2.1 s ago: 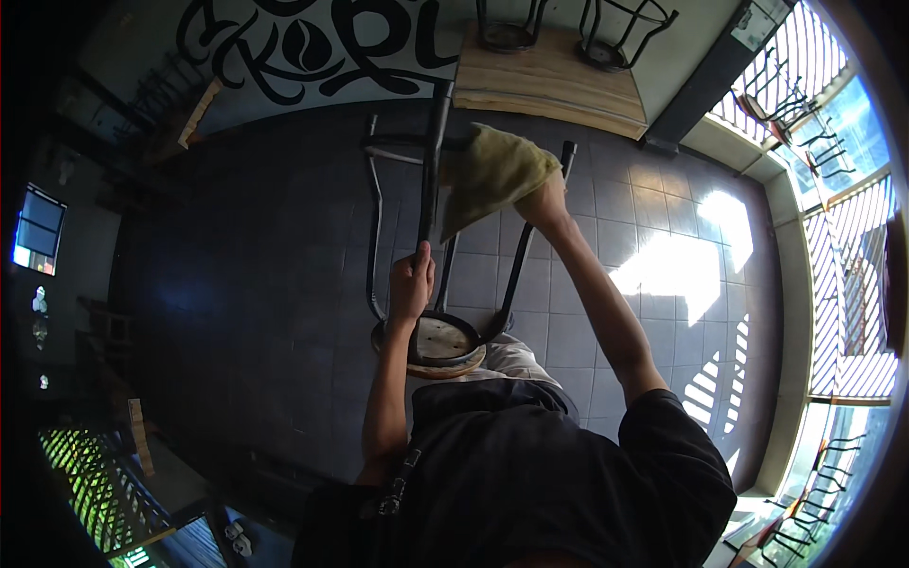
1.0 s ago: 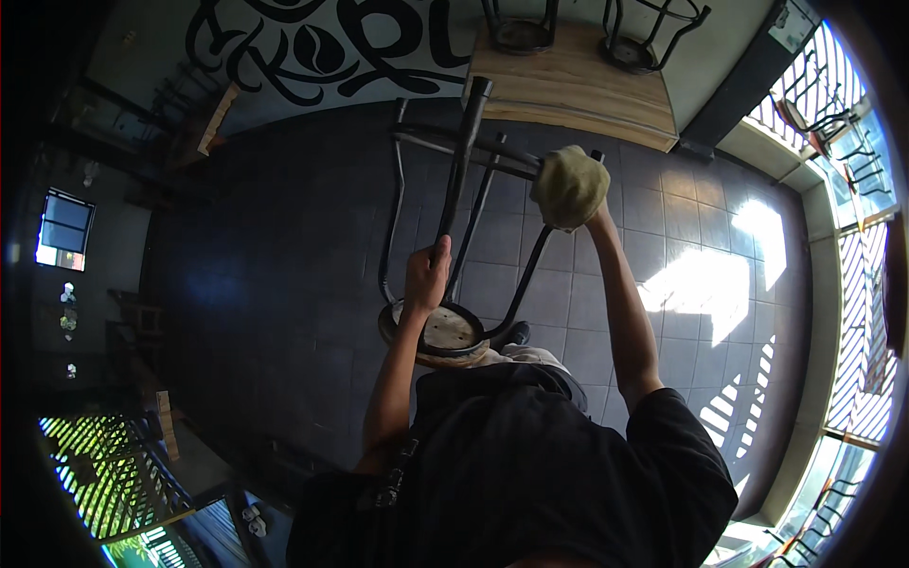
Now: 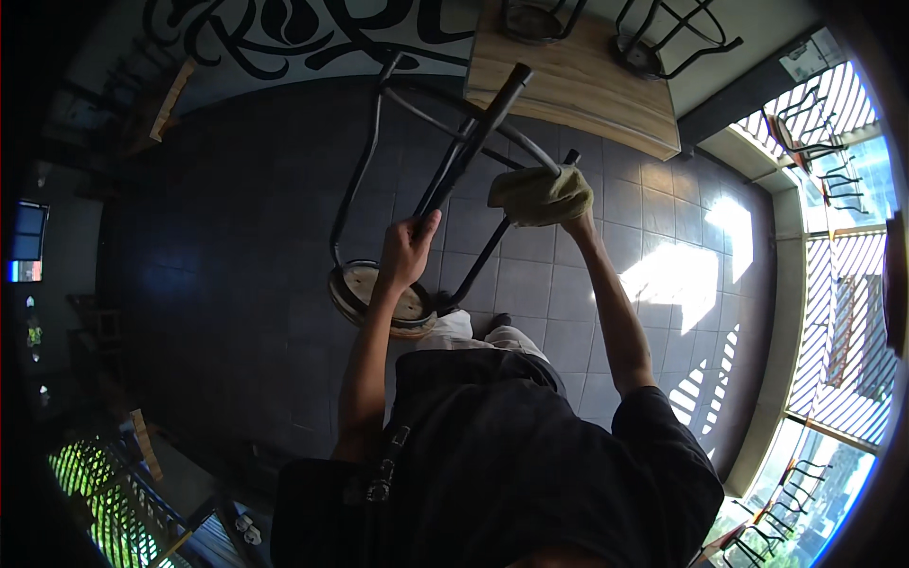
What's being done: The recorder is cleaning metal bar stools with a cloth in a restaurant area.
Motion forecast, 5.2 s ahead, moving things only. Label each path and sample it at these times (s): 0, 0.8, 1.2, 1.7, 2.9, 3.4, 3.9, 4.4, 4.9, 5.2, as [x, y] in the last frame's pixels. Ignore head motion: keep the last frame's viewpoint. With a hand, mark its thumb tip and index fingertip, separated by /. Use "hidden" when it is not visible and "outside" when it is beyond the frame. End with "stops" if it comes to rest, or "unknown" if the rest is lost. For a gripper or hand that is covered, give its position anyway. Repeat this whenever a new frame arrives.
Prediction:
black metal bar stool with wooden seat: [433, 199] [489, 173] [508, 190] [521, 230] [490, 270] [428, 309] [406, 322] [408, 308] [435, 298] [440, 277]
olive green cleaning cloth: [541, 195] [498, 284] [538, 275] [588, 235] [517, 313] [484, 322] [507, 270] [533, 271] [602, 233] [525, 259]
left hand: [439, 217]/[424, 248] [504, 188]/[503, 216] [447, 205]/[431, 209] [494, 225]/[480, 254] [454, 285]/[444, 314] [391, 324]/[387, 347] [372, 332]/[370, 354] [391, 325]/[382, 347] [412, 312]/[401, 336] [423, 291]/[414, 317]
right hand: [547, 196]/[556, 177] [492, 285]/[490, 253] [517, 271]/[526, 253] [598, 215]/[598, 208] [523, 302]/[522, 289] [483, 314]/[481, 300] [523, 265]/[521, 249] [537, 265]/[541, 245] [618, 223]/[621, 206] [515, 253]/[526, 234]

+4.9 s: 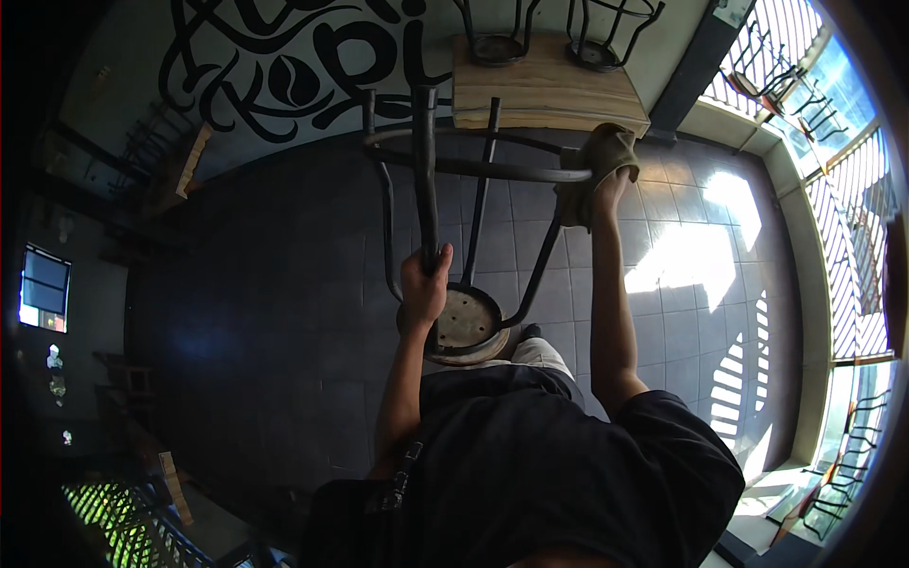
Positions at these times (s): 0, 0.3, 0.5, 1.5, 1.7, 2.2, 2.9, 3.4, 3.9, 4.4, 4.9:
black metal bar stool with wooden seat: [466, 230] [468, 209] [479, 203] [494, 189] [491, 189] [497, 192] [487, 196] [475, 197] [495, 197] [487, 204] [499, 194]
olive green cleaning cloth: [598, 165] [541, 214] [519, 285] [557, 148] [589, 156] [580, 135] [558, 151] [519, 133] [585, 169] [534, 153] [645, 166]
left hand: [446, 246]/[438, 275] [454, 222]/[449, 252] [467, 214]/[460, 243] [496, 191]/[490, 217] [499, 192]/[490, 217] [490, 197]/[483, 224] [490, 204]/[483, 231] [480, 205]/[471, 230] [496, 206]/[486, 231] [493, 207]/[487, 232] [510, 197]/[500, 222]
right hand: [606, 148]/[607, 141] [531, 207]/[537, 193] [517, 273]/[518, 260] [548, 140]/[547, 117] [577, 150]/[575, 132] [568, 133]/[567, 119] [555, 146]/[551, 134] [507, 141]/[511, 125] [591, 148]/[583, 145] [551, 155]/[544, 143] [631, 176]/[642, 151]

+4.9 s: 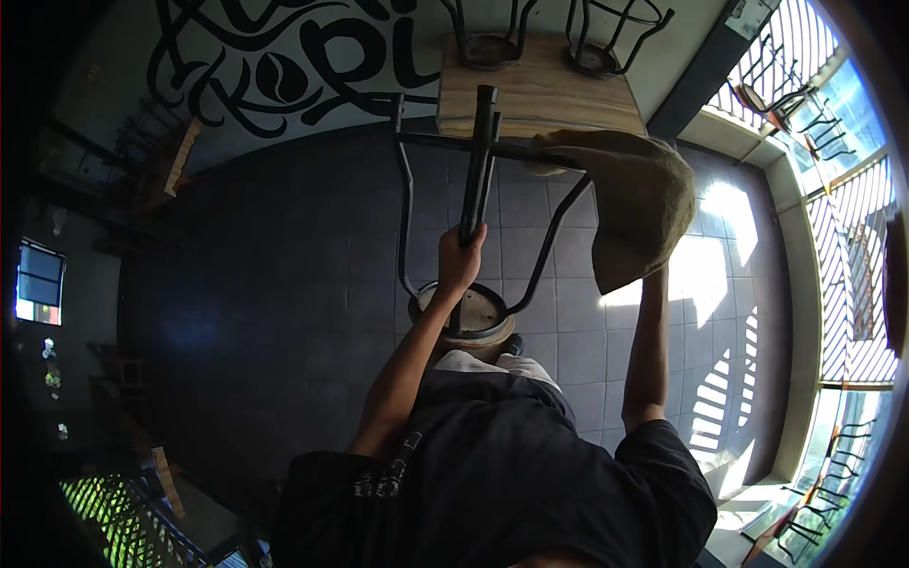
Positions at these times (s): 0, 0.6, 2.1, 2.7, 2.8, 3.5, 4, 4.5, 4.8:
black metal bar stool with wooden seat: [476, 220] [545, 201] [387, 232] [391, 219] [389, 213] [411, 222] [460, 205] [471, 212] [466, 224]
olive green cleaning cloth: [636, 196] [554, 292] [462, 306] [480, 287] [476, 251] [488, 231] [517, 280] [587, 121] [588, 135]
left hand: [486, 224]/[476, 249] [567, 210]/[562, 230] [382, 251]/[375, 272] [390, 228]/[387, 249] [393, 226]/[390, 246] [404, 229]/[400, 250] [453, 222]/[447, 244] [461, 230]/[452, 254] [468, 236]/[460, 258]
right hand: [619, 207]/[635, 178] [540, 283]/[553, 263] [465, 283]/[458, 284] [480, 277]/[482, 268] [478, 222]/[474, 222] [508, 189]/[499, 194] [524, 261]/[519, 255] [610, 77]/[598, 77] [619, 96]/[606, 101]

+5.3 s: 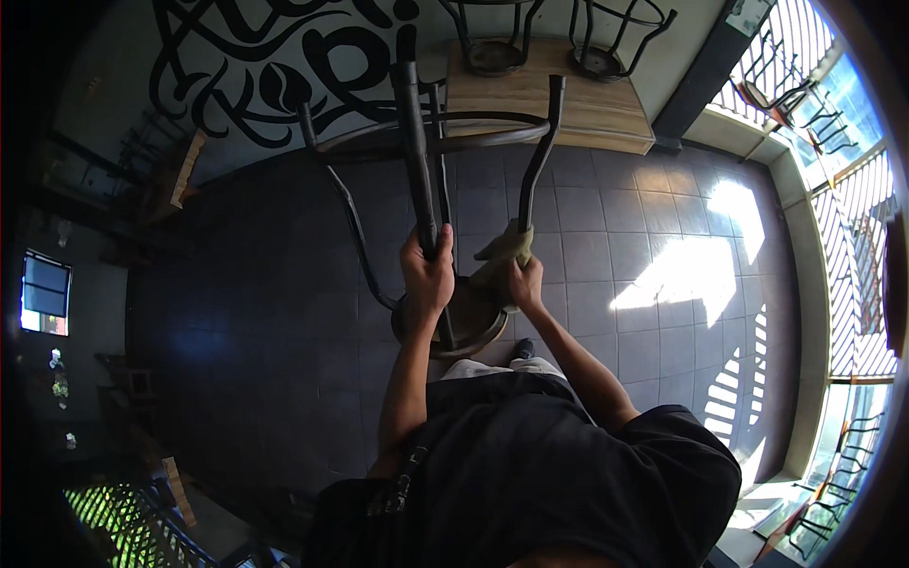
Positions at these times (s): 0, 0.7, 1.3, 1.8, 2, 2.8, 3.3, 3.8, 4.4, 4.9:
black metal bar stool with wooden seat: [443, 216] [453, 219] [441, 211] [458, 211] [459, 218] [506, 231] [516, 246] [499, 245] [475, 246] [451, 241]
olive green cleaning cloth: [503, 260] [582, 134] [512, 269] [529, 277] [550, 243] [587, 206] [592, 219] [571, 224] [545, 207] [516, 212]
left hand: [447, 230]/[444, 251] [456, 233]/[442, 256] [438, 223]/[432, 247] [454, 230]/[447, 251] [459, 234]/[450, 254] [502, 238]/[490, 258] [502, 249]/[493, 265] [492, 249]/[483, 267] [473, 243]/[465, 262] [453, 245]/[447, 259]
right hand: [509, 252]/[506, 249] [602, 112]/[595, 118] [512, 248]/[509, 243] [516, 271]/[518, 259] [540, 242]/[541, 234] [598, 194]/[597, 182] [600, 206]/[604, 195] [596, 189]/[587, 197] [558, 192]/[553, 177] [539, 199]/[536, 192]

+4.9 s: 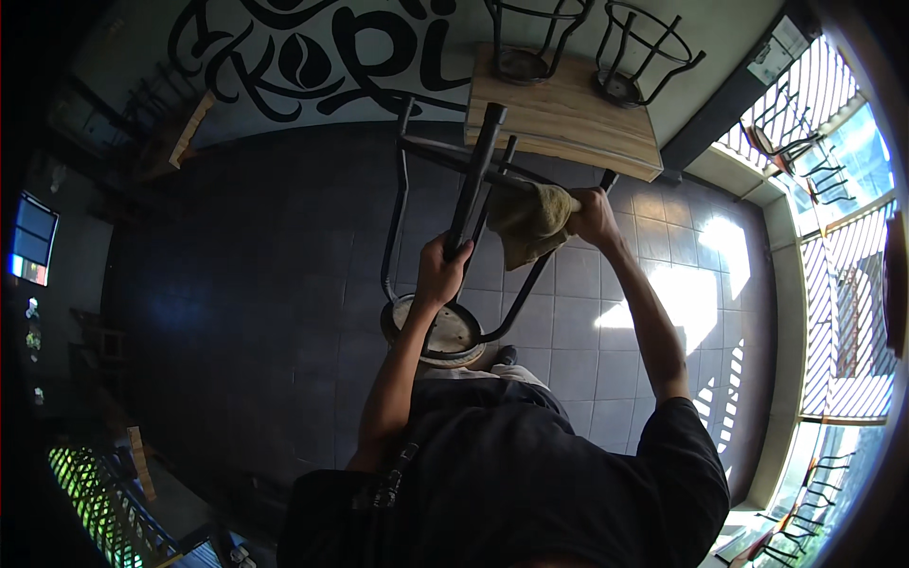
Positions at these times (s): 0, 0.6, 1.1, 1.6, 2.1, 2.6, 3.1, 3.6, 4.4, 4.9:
black metal bar stool with wooden seat: [466, 239] [455, 247] [485, 257] [520, 255] [552, 226] [565, 232] [518, 272] [409, 270] [411, 284] [451, 269]
olive green cleaning cloth: [531, 219] [534, 231] [537, 239] [618, 169] [585, 316] [578, 322] [580, 287] [482, 311] [491, 301] [516, 334]
left hand: [468, 243]/[460, 256] [458, 252]/[450, 264] [484, 260]/[473, 271] [519, 253]/[509, 266] [575, 223]/[571, 233] [519, 232]/[481, 222] [473, 285]/[467, 309] [406, 318]/[394, 343] [401, 312]/[391, 341] [442, 301]/[429, 331]
right hand: [556, 209]/[553, 202] [545, 218]/[549, 211] [555, 218]/[559, 215] [648, 203]/[639, 199] [577, 316]/[589, 286] [584, 300]/[583, 296] [584, 262]/[576, 260] [482, 291]/[486, 285] [493, 275]/[491, 267] [511, 324]/[509, 319]

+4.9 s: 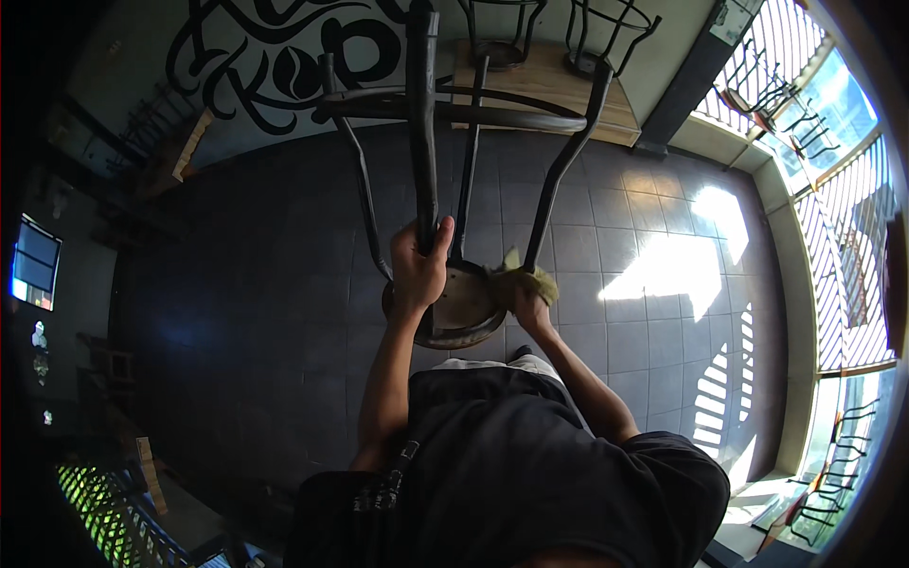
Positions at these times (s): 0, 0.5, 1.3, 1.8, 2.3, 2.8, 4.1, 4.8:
black metal bar stool with wooden seat: [452, 192] [485, 202] [516, 218] [512, 224] [484, 219] [494, 224] [512, 227] [513, 237]
olive green cleaning cloth: [521, 283] [552, 169] [638, 171] [633, 177] [529, 248] [557, 199] [539, 168] [579, 194]
left hand: [445, 221]/[435, 254] [465, 225]/[457, 260] [514, 254]/[497, 282] [512, 253]/[496, 279] [492, 243]/[483, 269] [482, 245]/[475, 274] [499, 239]/[490, 266] [508, 248]/[498, 271]
right hand: [516, 273]/[513, 269] [575, 163]/[567, 160] [662, 150]/[651, 143] [659, 137]/[645, 137] [541, 232]/[536, 232] [562, 197]/[558, 195] [573, 157]/[577, 142] [584, 191]/[583, 171]

